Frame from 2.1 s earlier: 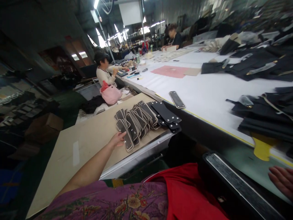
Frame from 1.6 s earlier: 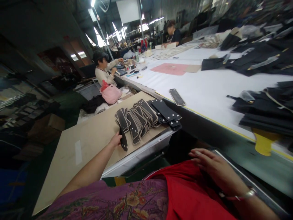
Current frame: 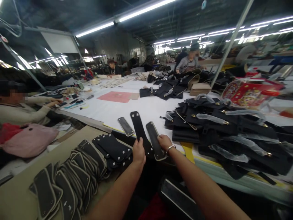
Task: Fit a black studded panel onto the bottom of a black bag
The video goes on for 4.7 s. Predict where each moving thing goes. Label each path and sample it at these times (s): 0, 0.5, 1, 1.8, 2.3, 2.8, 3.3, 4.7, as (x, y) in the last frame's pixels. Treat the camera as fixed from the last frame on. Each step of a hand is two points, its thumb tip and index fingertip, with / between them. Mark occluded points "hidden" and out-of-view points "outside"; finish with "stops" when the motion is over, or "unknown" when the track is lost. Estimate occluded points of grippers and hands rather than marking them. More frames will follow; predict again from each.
black studded panel: (141, 134) (158, 165) outside (200, 217) (203, 219) (201, 219) outside outside
left hand: (142, 137)/(143, 135) (157, 167)/(160, 159) outside (177, 192)/(170, 189) (180, 195)/(171, 190) (179, 195)/(171, 191) (168, 185)/(163, 181) (193, 207)/(195, 192)
right hand: (158, 137)/(158, 141) (178, 138)/(170, 144) outside outside outside outside outside outside

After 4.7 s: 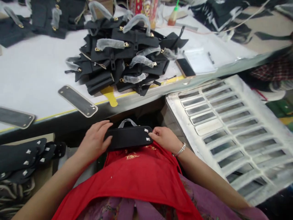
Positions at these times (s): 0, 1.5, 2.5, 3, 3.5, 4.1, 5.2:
black studded panel: (127, 137) (121, 139) stops
left hand: (112, 137)/(113, 125) (151, 144)/(148, 130) (150, 145)/(149, 129) (150, 144)/(149, 130) (150, 144)/(149, 131) (152, 147)/(150, 130) (90, 141)/(89, 146)
right hand: (150, 133)/(154, 139) (151, 135)/(155, 140) (152, 136)/(156, 141) (152, 136)/(155, 142) (152, 137)/(156, 142) (151, 136)/(156, 141) (145, 134)/(150, 131)

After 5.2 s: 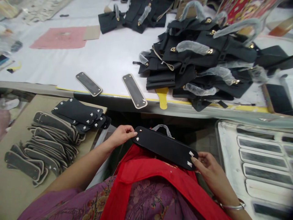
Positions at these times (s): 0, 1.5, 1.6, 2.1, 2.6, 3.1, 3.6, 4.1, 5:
black studded panel: (165, 148) (159, 146) (155, 143) (162, 145) (158, 144) (157, 146) (160, 146) (159, 146) (157, 143)
black bag with wrapped handle: (162, 132) (156, 132) (154, 132) (154, 128) (151, 129) (157, 133) (161, 134) (161, 134) (161, 131)
left hand: (138, 133)/(133, 136) (137, 135)/(130, 138) (136, 135)/(130, 138) (135, 133)/(129, 135) (135, 136)/(127, 135) (143, 151)/(150, 130) (148, 155)/(154, 134) (149, 155)/(155, 134) (148, 152)/(153, 132)
right hand: (192, 157)/(195, 155) (179, 148)/(186, 139) (158, 146)/(163, 134) (133, 143)/(139, 126) (136, 148)/(139, 127) (165, 163)/(171, 139) (164, 161)/(171, 141) (162, 160)/(171, 138) (160, 157)/(167, 136)

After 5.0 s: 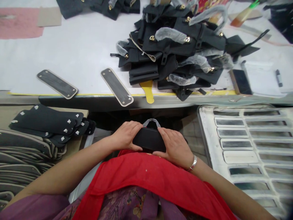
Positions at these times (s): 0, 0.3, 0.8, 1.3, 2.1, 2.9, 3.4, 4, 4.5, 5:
black studded panel: (149, 139) (150, 139) (148, 140) (148, 142) (148, 141) (154, 143) (158, 142) stops
black bag with wrapped handle: (151, 126) (152, 125) (151, 128) (150, 130) (148, 129) (154, 128) (157, 128) stops
left hand: (142, 150)/(143, 128) (142, 148)/(143, 127) (140, 149)/(143, 130) (135, 150)/(142, 130) (130, 149)/(137, 129) (147, 150)/(152, 132) (150, 150)/(153, 131) (153, 151)/(152, 131) (149, 137)/(148, 130) (135, 133)/(136, 127)
right hand: (154, 153)/(158, 130) (154, 150)/(158, 131) (153, 153)/(158, 131) (153, 154)/(157, 133) (152, 154)/(157, 134) (156, 155)/(160, 133) (164, 155)/(167, 134) (163, 149)/(167, 133) (174, 143)/(174, 134) (180, 143)/(177, 136)

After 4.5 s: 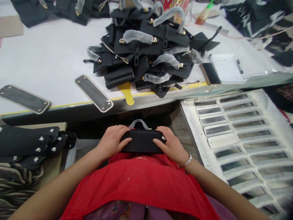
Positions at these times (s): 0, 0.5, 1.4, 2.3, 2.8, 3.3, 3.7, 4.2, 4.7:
black bag with wrapped handle: (139, 128) (139, 127) (142, 127) (146, 127) (147, 129) (149, 133) (149, 134) (147, 133) (146, 132)
left hand: (131, 138)/(130, 131) (116, 138)/(118, 130) (159, 148)/(156, 132) (161, 157)/(163, 132) (163, 156)/(166, 134) (161, 156)/(164, 142) (161, 157)/(165, 143) (159, 158)/(160, 147) (158, 156)/(157, 150)
right hand: (155, 140)/(155, 131) (162, 139)/(160, 132) (170, 144)/(167, 136) (170, 146)/(172, 147) (178, 144)/(176, 149) (168, 147)/(173, 155) (172, 156)/(173, 146) (165, 157)/(165, 137) (165, 156)/(166, 135)

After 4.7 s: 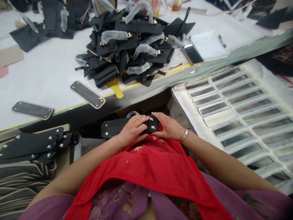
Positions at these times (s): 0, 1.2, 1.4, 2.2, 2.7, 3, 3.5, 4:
black studded panel: (125, 126) (134, 124) (134, 126) (129, 126) (122, 126) (120, 126) (120, 128) (126, 128)
black bag with wrapped handle: (133, 116) (132, 112) (133, 113) (129, 115) (121, 116) (118, 115) (118, 117) (121, 117)
left hand: (147, 135)/(146, 130) (142, 132)/(135, 115) (141, 132)/(136, 117) (140, 140)/(141, 127) (115, 144)/(115, 133) (97, 132)/(97, 128) (103, 134)/(102, 127) (102, 132)/(104, 127)
right hand: (153, 134)/(151, 115) (155, 121)/(159, 126) (155, 122)/(159, 127) (154, 120)/(153, 115) (129, 133)/(125, 126) (122, 134)/(119, 118) (121, 136)/(119, 121) (134, 123)/(134, 117)

